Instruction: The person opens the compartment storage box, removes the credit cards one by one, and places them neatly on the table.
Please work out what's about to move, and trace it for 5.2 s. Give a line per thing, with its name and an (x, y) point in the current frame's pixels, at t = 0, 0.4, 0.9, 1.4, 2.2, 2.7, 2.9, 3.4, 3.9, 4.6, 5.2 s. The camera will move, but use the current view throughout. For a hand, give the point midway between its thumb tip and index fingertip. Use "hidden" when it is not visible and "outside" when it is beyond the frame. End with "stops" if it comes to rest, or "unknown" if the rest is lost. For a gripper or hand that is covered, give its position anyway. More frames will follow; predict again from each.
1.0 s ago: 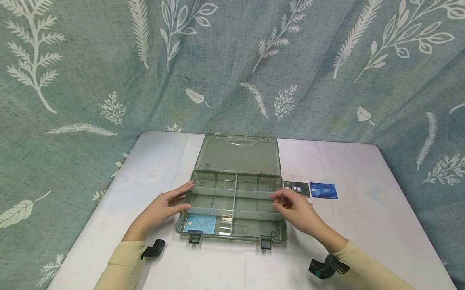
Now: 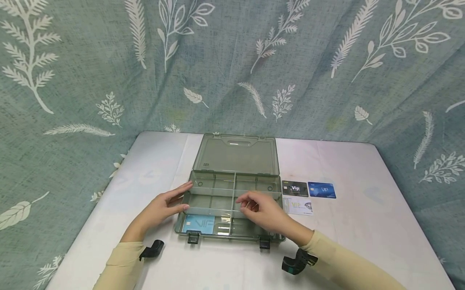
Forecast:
right hand: (230, 206) (217, 211) (204, 216) (201, 216) (197, 217) (200, 214) (198, 212) (195, 210) (189, 211) stops

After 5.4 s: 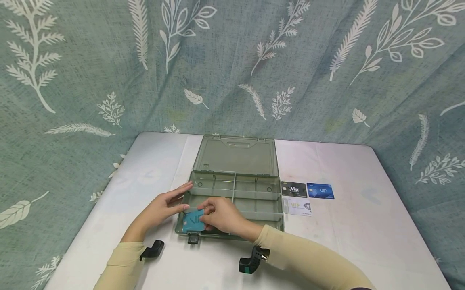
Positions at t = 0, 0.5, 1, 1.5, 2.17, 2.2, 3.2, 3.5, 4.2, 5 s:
light blue VIP card: (195, 221) (201, 221) (211, 220) (221, 219) (239, 215) (240, 215) (270, 211) (281, 211) (306, 210) (328, 209)
right hand: (190, 214) (197, 214) (209, 213) (220, 212) (238, 208) (239, 208) (271, 205) (283, 204) (307, 202) (327, 201)

